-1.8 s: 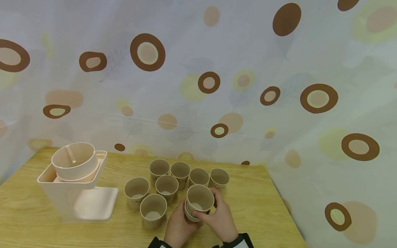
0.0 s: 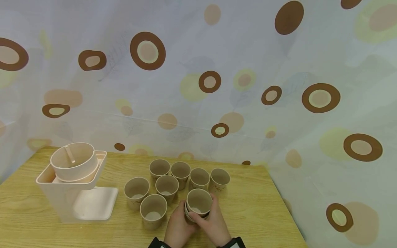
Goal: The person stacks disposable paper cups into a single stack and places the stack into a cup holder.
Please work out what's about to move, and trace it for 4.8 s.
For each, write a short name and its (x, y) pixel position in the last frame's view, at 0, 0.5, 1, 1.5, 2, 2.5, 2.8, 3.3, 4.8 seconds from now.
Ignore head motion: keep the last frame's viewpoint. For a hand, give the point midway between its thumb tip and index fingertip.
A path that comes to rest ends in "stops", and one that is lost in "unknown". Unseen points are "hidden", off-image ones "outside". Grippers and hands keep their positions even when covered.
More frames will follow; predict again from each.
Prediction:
brown paper cup: (220, 180) (220, 180) (220, 180) (220, 180) (220, 180) (220, 180) (220, 180) (220, 180) (237, 183)
right hand: (202, 198) (202, 197) (202, 197) (203, 198) (202, 199) (203, 200) (205, 197) (230, 178) (239, 180)

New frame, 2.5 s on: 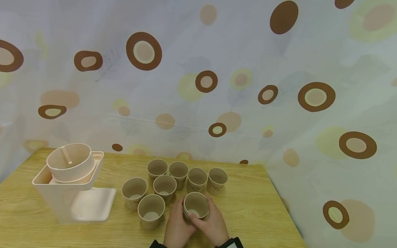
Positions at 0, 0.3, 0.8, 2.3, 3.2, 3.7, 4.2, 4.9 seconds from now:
brown paper cup: (217, 180) (217, 180) (217, 180) (233, 182) (212, 188) (207, 189) (201, 192) (196, 198)
right hand: (201, 199) (203, 197) (228, 177) (237, 179) (216, 184) (211, 185) (207, 188) (202, 194)

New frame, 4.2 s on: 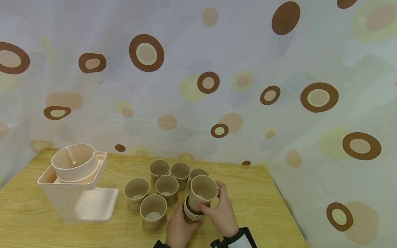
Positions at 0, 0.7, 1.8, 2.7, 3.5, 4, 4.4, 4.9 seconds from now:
brown paper cup: (203, 192) (197, 198) (198, 200) (198, 201) (197, 203) (195, 204) stops
right hand: (209, 188) (204, 194) (206, 196) (205, 197) (205, 199) (221, 178) (212, 180) (209, 180)

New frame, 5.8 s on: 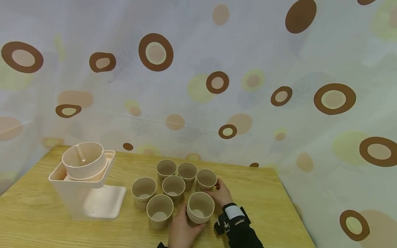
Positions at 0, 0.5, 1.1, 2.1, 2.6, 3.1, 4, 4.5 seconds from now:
brown paper cup: (206, 181) (216, 184) (229, 180) (214, 188) (209, 194) (206, 196) stops
right hand: (212, 183) (220, 186) (233, 179) (219, 186) (215, 193) (211, 197) (208, 194) (212, 192)

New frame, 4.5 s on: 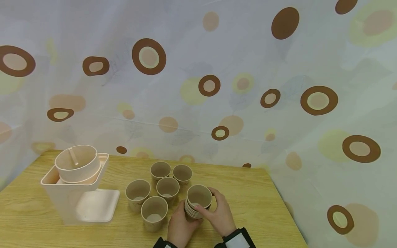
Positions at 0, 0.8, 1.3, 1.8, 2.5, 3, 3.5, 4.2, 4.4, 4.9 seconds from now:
stack of brown paper cups: (195, 213) (196, 212) (197, 211) (197, 211) (197, 211) (197, 211) (197, 211) (198, 212) (200, 211) (204, 212)
brown paper cup: (154, 213) (154, 213) (154, 213) (154, 213) (157, 211) (156, 210) (159, 202) (185, 182) (195, 182) (203, 187)
left hand: (200, 206) (201, 206) (201, 205) (183, 203) (165, 203) (163, 202) (166, 195) (191, 174) (200, 173) (209, 178)
right hand: (206, 192) (206, 196) (205, 196) (202, 199) stops

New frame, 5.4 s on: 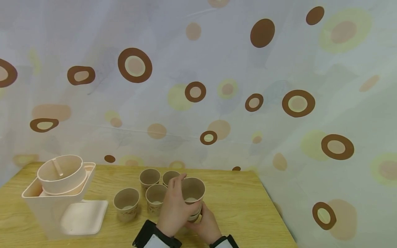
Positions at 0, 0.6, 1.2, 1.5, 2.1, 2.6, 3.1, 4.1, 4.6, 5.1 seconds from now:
brown paper cup: (192, 192) (196, 193) (194, 196) (194, 196) (193, 198) (192, 200) (192, 200) (191, 202) stops
left hand: (198, 185) (200, 186) (200, 190) (200, 190) (199, 192) (199, 194) (199, 195) (198, 197) stops

